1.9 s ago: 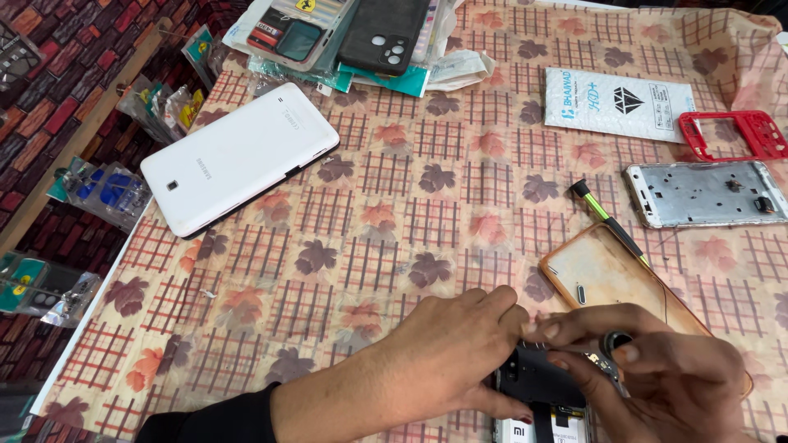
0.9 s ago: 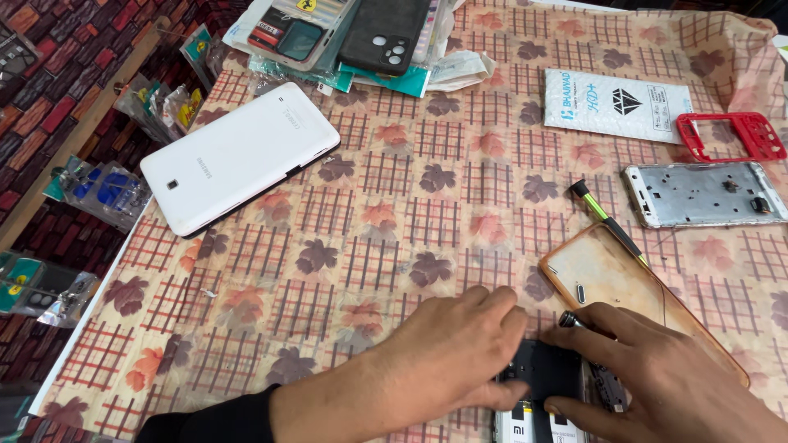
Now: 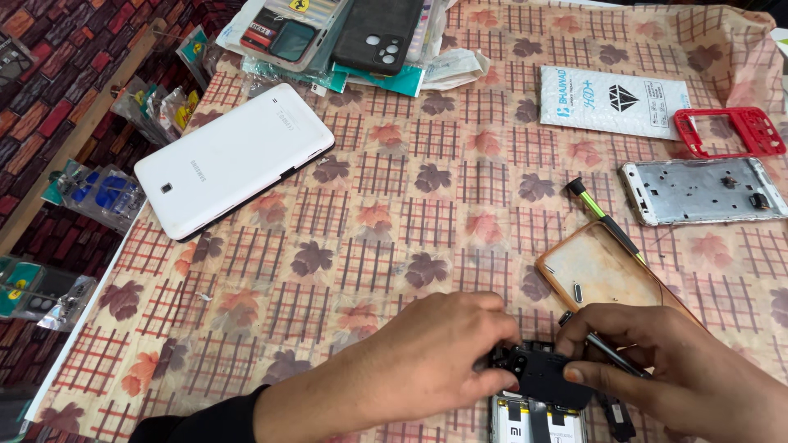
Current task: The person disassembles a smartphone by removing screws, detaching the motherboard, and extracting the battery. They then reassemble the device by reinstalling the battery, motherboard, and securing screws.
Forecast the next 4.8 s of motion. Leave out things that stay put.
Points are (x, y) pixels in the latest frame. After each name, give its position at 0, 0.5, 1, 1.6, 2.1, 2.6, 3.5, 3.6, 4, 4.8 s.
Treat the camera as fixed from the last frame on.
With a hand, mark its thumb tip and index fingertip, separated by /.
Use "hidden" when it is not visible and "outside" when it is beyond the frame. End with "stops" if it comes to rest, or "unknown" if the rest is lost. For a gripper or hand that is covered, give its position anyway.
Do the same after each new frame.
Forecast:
black plastic motherboard cover: (544, 375) (610, 274) (610, 272) (584, 298) (528, 293) (498, 284) (453, 270) stops
silver precision screwdriver: (606, 349) (698, 274) (642, 265) (669, 310) (629, 270) (619, 281) (600, 299) (602, 299) (601, 295) (606, 338)
left hand: (506, 393)/(493, 356) (521, 333)/(521, 283) (517, 331)/(518, 270) (531, 319)/(531, 265) (497, 288)/(512, 278) (494, 317)/(491, 292) (518, 376)/(514, 334) (522, 388)/(517, 338) (518, 415)/(526, 333) (517, 398)/(539, 341)
right hand: (572, 375)/(570, 355) (639, 289)/(652, 281) (630, 294)/(640, 289) (639, 299)/(617, 279) (626, 311)/(602, 284) (631, 335)/(619, 294) (636, 284)/(658, 251) (635, 283)/(656, 250) (637, 272)/(646, 247) (628, 339)/(643, 302)

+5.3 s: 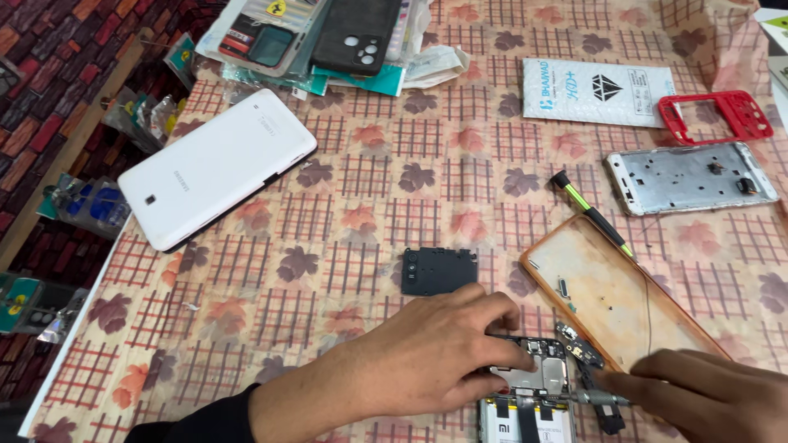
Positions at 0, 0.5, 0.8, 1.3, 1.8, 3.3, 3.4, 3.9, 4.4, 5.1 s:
silver precision screwdriver: (603, 397) (595, 402) (593, 400) (621, 396) (623, 380) (610, 330) (591, 348) (563, 361) (564, 357) (613, 392)
green phone motherboard: (529, 367) (529, 367) (529, 367) (529, 367) (530, 370) (439, 236) stops
opened smartphone chassis: (527, 410) (531, 412) (533, 413) (530, 414) (528, 416) (538, 416) (537, 413) (536, 418) (537, 425) (538, 426)
left hand: (501, 399)/(519, 371) (504, 399)/(523, 371) (502, 403)/(522, 370) (503, 403)/(522, 362) (517, 380)/(513, 337) outside/(505, 390) outside/(504, 386) outside/(490, 379) outside/(487, 380) outside/(484, 388)
right hand: (644, 412)/(619, 385) (628, 423)/(616, 390) (619, 409)/(605, 389) (647, 411)/(632, 397) (642, 400)/(626, 382) (631, 380)/(588, 337) (610, 408)/(574, 375) outside/(545, 380) (556, 423)/(549, 394) (620, 399)/(618, 371)

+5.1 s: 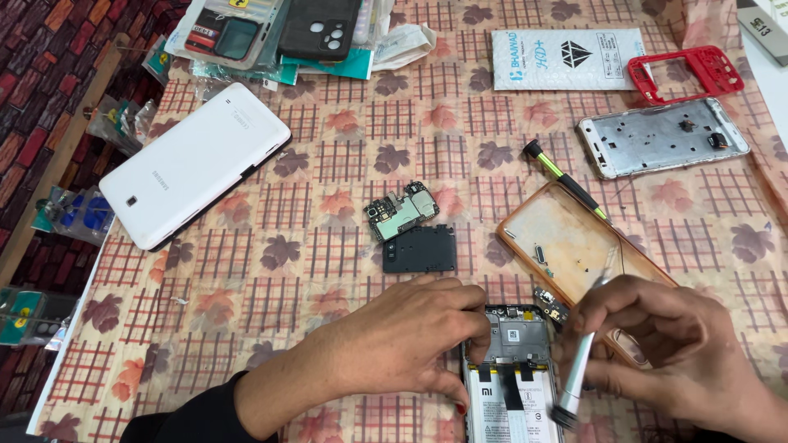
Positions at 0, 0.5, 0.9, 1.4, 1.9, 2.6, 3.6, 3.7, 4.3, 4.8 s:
silver precision screwdriver: (582, 351) (597, 311) (600, 313) (608, 307) (612, 320) (649, 296) (641, 361) (646, 361) (613, 366) (617, 380)
white Mi phone battery: (511, 407) (511, 407) (511, 407) (511, 407) (519, 417) (387, 309) (357, 368) stops
opened smartphone chassis: (511, 389) (513, 389) (512, 387) (516, 390) (520, 384) (501, 415) (510, 417) (509, 415) (511, 400) (507, 373)
left hand: (461, 423)/(460, 359) (461, 425)/(460, 357) (461, 422)/(458, 355) (462, 426)/(464, 358) (481, 437)/(478, 394) (439, 253)/(430, 257) (485, 414)/(503, 372) (491, 422)/(519, 386) (485, 376)/(475, 356) (484, 343)/(493, 345)
right hand: (590, 357)/(587, 330) (608, 311)/(583, 327) (598, 306)/(582, 330) (623, 296)/(598, 324) (637, 292)/(601, 328) (693, 266)/(640, 311) (609, 369)/(630, 389) (599, 364)/(629, 381) (609, 383)/(557, 344) (606, 386)/(587, 356)

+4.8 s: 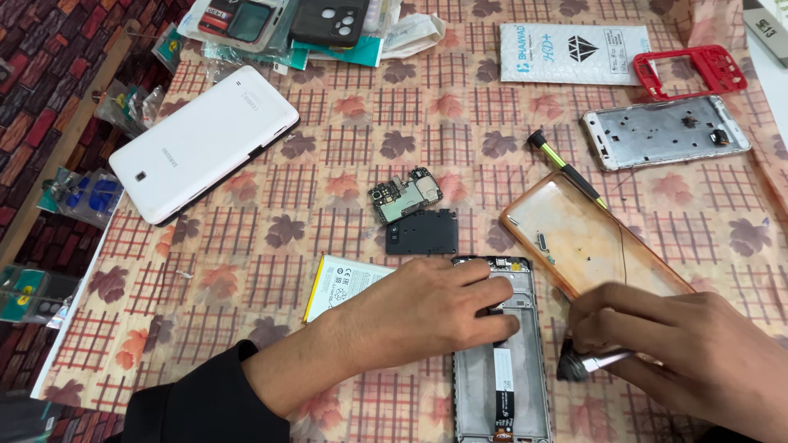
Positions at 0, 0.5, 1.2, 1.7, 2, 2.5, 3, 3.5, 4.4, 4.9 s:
silver precision screwdriver: (606, 359) (550, 409) (571, 313) (557, 309) (561, 312) (556, 319) (595, 306) (597, 327) (588, 365) (612, 362)
opened smartphone chassis: (500, 352) (497, 353) (494, 355) (494, 355) (494, 355) (494, 355) (494, 355) (497, 370) (508, 365) (508, 365)
black loudspeaker module: (570, 359) (503, 422) (548, 332) (545, 323) (546, 330) (543, 330) (554, 364) (559, 377) (550, 332) (550, 332)
small charging circuit board: (550, 300) (550, 300) (550, 300) (550, 300) (550, 300) (550, 300) (550, 300) (563, 334) (548, 382) (543, 399)
left hand: (478, 321)/(487, 322) (476, 312)/(477, 310) (437, 232)/(437, 233) (492, 427)/(499, 422) outside outside (481, 284)/(475, 247) (531, 377)/(537, 348) (537, 399)/(546, 371) (534, 422)/(541, 387)
right hand: (595, 365)/(578, 336) (542, 430)/(524, 410) (571, 325)/(556, 291) (570, 323)/(560, 294) (571, 328)/(560, 299) (566, 332)/(552, 301) (580, 324)/(562, 299) (581, 359)/(558, 299) (566, 405)/(568, 391) (577, 395)/(570, 371)

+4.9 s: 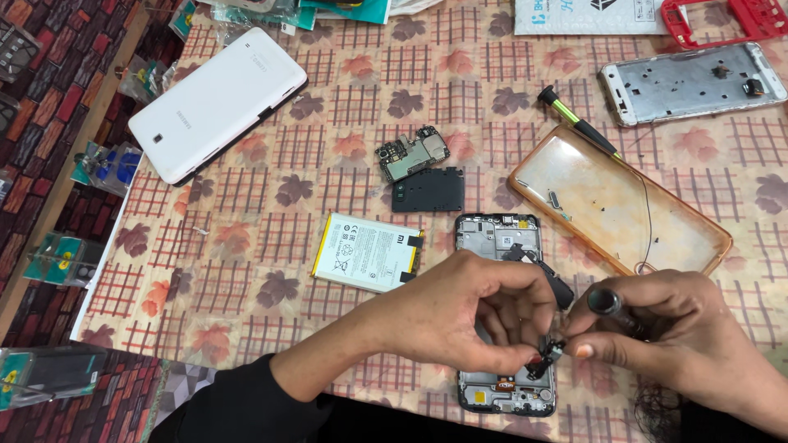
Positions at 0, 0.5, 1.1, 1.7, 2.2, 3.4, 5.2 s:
silver precision screwdriver: (619, 316) (628, 312) (609, 347) (601, 323) (609, 314) (557, 417) hidden
small charging circuit board: (547, 353) (547, 330) (549, 370) hidden hidden hidden hidden
left hand: (528, 364)/(538, 332) (527, 343)/(535, 319) (531, 380)/(515, 363) (523, 426)/(515, 410) (514, 417)/(517, 391) (523, 415)/(504, 405) (514, 417)/(506, 415)
right hand: (582, 350)/(576, 326) (588, 342)/(584, 318) (577, 386)/(574, 360) (571, 341)/(565, 332) (582, 332)/(569, 328) (570, 428)/(548, 398) (576, 430)/(549, 401)

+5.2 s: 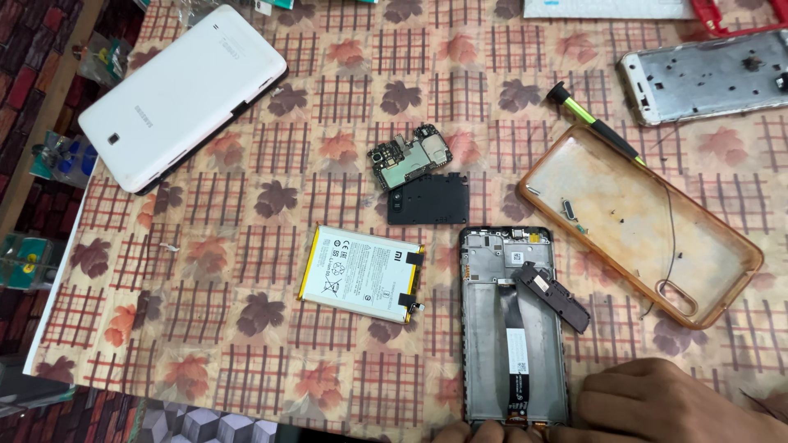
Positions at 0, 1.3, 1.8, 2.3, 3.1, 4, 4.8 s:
silver precision screwdriver: hidden hidden hidden hidden hidden (605, 368) (382, 252)
opened smartphone chassis: (513, 336) (516, 332) (508, 330) (515, 333) (519, 335) (515, 337) (507, 358)
black loudspeaker module: (554, 298) (554, 298) (554, 298) (554, 298) (554, 298) (542, 286) hidden
right hand: outside/(562, 429) (607, 438)/(591, 418) (568, 429)/(568, 412) (585, 433)/(575, 416) (591, 441)/(583, 421) (580, 347)/(549, 298) (395, 348)/(391, 259)

